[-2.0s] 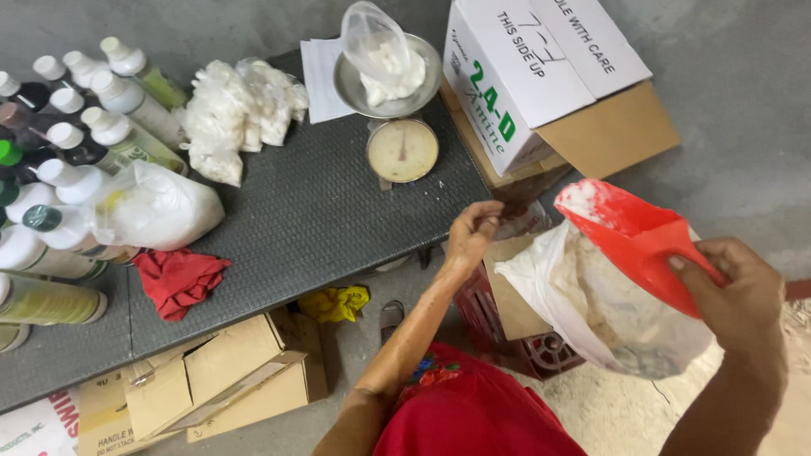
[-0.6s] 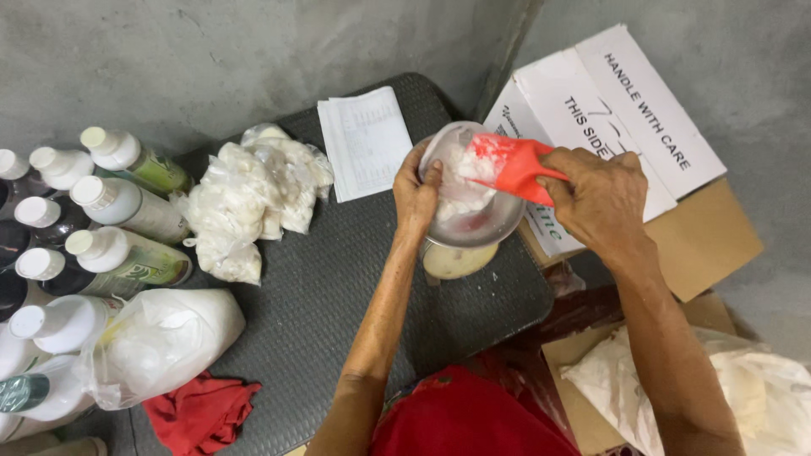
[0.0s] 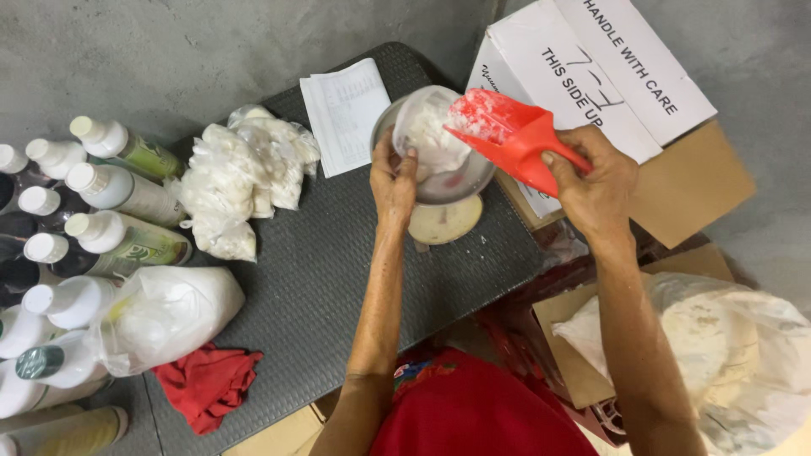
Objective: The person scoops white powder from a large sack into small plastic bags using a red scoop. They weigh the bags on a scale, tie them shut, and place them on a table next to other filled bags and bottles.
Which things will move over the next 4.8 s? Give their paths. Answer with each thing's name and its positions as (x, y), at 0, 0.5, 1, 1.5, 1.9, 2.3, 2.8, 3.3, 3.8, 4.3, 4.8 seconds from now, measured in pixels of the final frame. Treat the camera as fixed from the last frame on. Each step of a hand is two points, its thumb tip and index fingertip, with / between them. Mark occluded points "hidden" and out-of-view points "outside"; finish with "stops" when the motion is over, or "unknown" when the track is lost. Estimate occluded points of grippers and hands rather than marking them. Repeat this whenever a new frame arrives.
red plastic scoop: (513, 138) (749, 306) (693, 344) stops
small plastic bag of white powder: (431, 134) (427, 119) (427, 119) (427, 119) (427, 119) (427, 119) (420, 132) (410, 98) (346, 265) (352, 273) (337, 275)
large white sack of powder: (716, 361) (716, 361) (716, 361) (727, 341) (645, 313) stops
left hand: (411, 151)/(392, 128) (500, 226)/(500, 210) (743, 380)/(741, 372) (741, 383)/(728, 340) (637, 322)/(629, 269) (440, 207)/(420, 173) (407, 131)/(369, 113) (348, 101)/(361, 90) (304, 258)/(313, 251) (309, 281)/(310, 275) (292, 269)/(293, 262)
right hand: (546, 154)/(556, 140) outside (795, 417)/(809, 396) (782, 353)/(772, 339) (681, 289)/(679, 281) (501, 173)/(513, 141) (433, 113)/(444, 93) (445, 39)/(443, 34) (369, 228)/(355, 222) (383, 240)/(378, 232) (369, 237)/(366, 220)

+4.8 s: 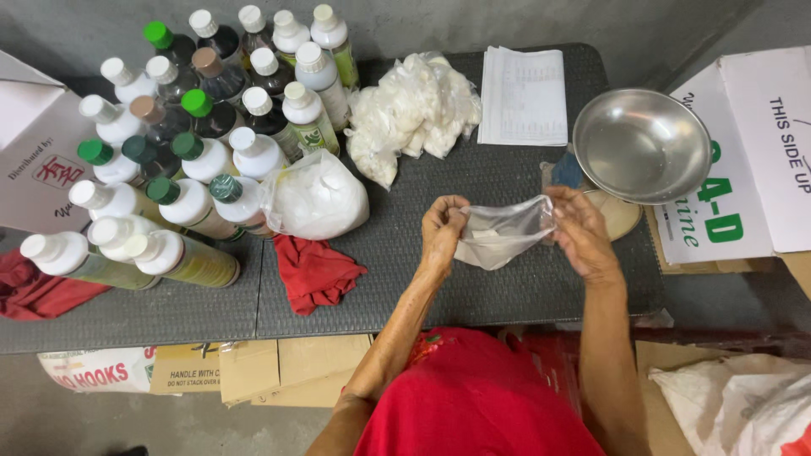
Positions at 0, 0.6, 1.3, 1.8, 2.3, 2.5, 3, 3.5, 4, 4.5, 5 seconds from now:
small plastic bag of white powder: (499, 233) (479, 252) (489, 264) (465, 253) (493, 252) (524, 259) (477, 266) (504, 291) (478, 281) (481, 263) (497, 296)
left hand: (464, 210)/(468, 204) (533, 263)/(539, 255) (480, 258)/(475, 228) (497, 260)/(498, 240) (483, 260)/(487, 244) (491, 262)/(488, 244) (480, 261)/(482, 248) (499, 274)/(498, 257) (477, 272)/(471, 269) (477, 258)/(477, 249) (503, 284)/(499, 273)
right hand: (550, 210)/(548, 194) (493, 249)/(485, 236) (466, 263)/(471, 249) (463, 253)/(469, 247) (514, 206)/(518, 202) (469, 249)/(467, 221) (515, 242)/(513, 256) (492, 247)/(488, 259) (510, 243)/(501, 251) (548, 240)/(541, 244) (533, 224)/(524, 230)

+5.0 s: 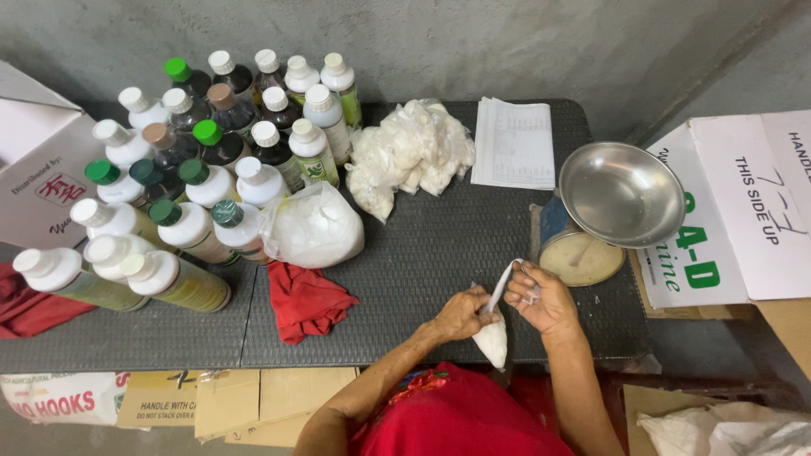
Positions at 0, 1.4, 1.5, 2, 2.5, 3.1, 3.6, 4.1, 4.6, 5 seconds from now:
small plastic bag of white powder: (490, 332) (475, 297) (475, 300) (461, 294) (462, 298) (458, 302) (458, 301) (462, 294) (431, 237) (381, 191)
left hand: (496, 320)/(492, 309) (466, 282)/(468, 283) (462, 288)/(467, 286) (450, 295)/(455, 294) (456, 298)/(459, 294) (457, 298)/(461, 297) (456, 299)/(458, 300) (464, 303)/(459, 291) (408, 226)/(413, 216) (362, 200)/(363, 187)
right hand: (526, 263)/(517, 268) (489, 282)/(490, 294) (486, 280)/(485, 289) (458, 306)/(460, 294) (464, 299)/(468, 295) (464, 297)/(464, 294) (468, 298)/(467, 295) (467, 290)/(464, 286) (488, 295)/(483, 287) (464, 299)/(458, 293)

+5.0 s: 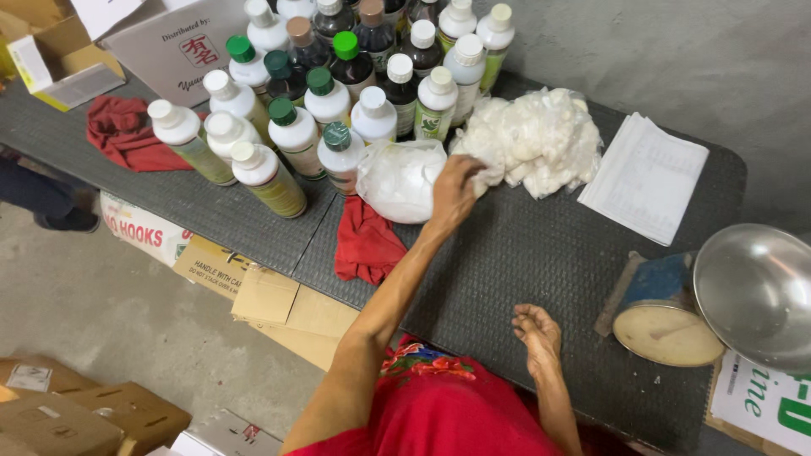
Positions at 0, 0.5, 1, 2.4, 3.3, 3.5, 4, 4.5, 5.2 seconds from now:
small empty clear plastic bag: hidden hidden hidden (518, 273) (527, 319) (541, 358) outside outside outside
left hand: (468, 180)/(476, 168) (386, 174)/(381, 173) (404, 195)/(402, 180) (412, 204)/(415, 186) (532, 304)/(529, 298) (552, 343)/(551, 340) outside outside outside
right hand: (522, 318)/(518, 309) (499, 313)/(492, 305) (474, 278)/(476, 258) (489, 309)/(499, 289) (557, 343)/(556, 330) (558, 360)/(560, 356) outside outside outside

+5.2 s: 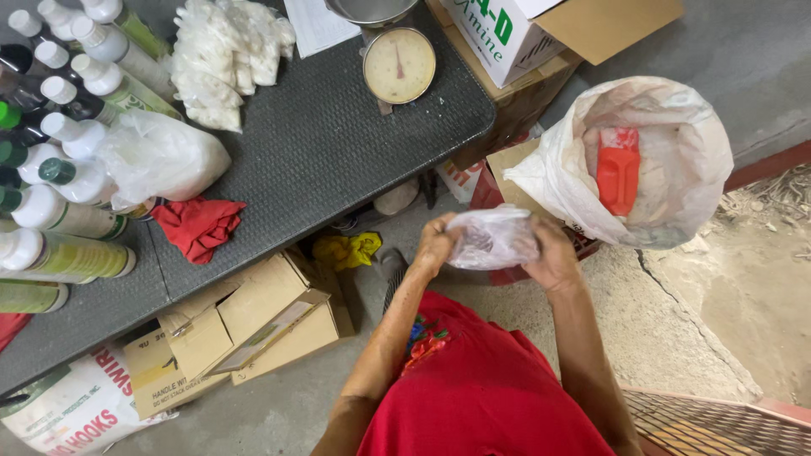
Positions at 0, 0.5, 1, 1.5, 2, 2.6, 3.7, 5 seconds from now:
red plastic scoop: (617, 171) (617, 171) (617, 171) (617, 171) (617, 171) (617, 171) (617, 171) (577, 192)
small empty clear plastic bag: (492, 238) (502, 226) (486, 217) (507, 217) (489, 219) (401, 96) outside outside
large white sack of powder: (634, 162) (634, 162) (634, 162) (634, 162) (634, 162) (634, 162) (634, 162) (598, 199)
left hand: (463, 229)/(467, 221) (470, 232)/(474, 199) (444, 192)/(448, 181) (487, 228)/(495, 201) (466, 216)/(461, 195) (363, 76)/(363, 72) outside (645, 139)/(677, 103)
right hand: (534, 218)/(512, 218) (540, 213)/(535, 205) (518, 232)/(527, 225) (525, 230)/(538, 181) (511, 236)/(515, 223) (428, 89)/(414, 74) outside (567, 196)/(602, 188)

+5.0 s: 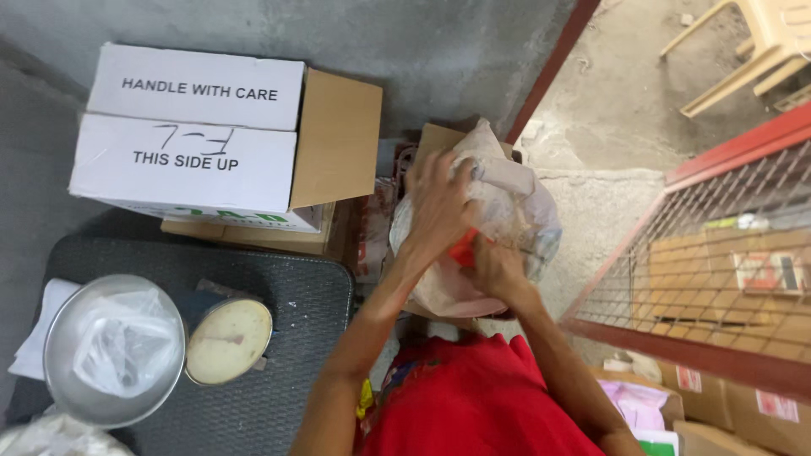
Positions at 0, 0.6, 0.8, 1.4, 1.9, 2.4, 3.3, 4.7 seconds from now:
red plastic scoop: (464, 248) (442, 249) (415, 267) (509, 211) (511, 241) (518, 211) (501, 228) (486, 227)
large white sack of powder: (479, 228) (449, 235) (426, 244) (480, 226) (482, 216) (479, 204) (486, 216) (495, 209)
left hand: (475, 202)/(467, 161) (482, 175)/(493, 169) (431, 181)/(454, 175) (402, 226)/(367, 184) (466, 275)/(428, 257) (449, 268)/(428, 252) (414, 280)/(395, 263) (400, 274)/(387, 266)
right hand: (462, 264)/(478, 234) (442, 276)/(461, 255) (432, 277)/(439, 265) (526, 222)/(527, 220) (536, 243)/(533, 235) (548, 218)/(541, 207) (533, 235)/(522, 220) (496, 236)/(497, 224)

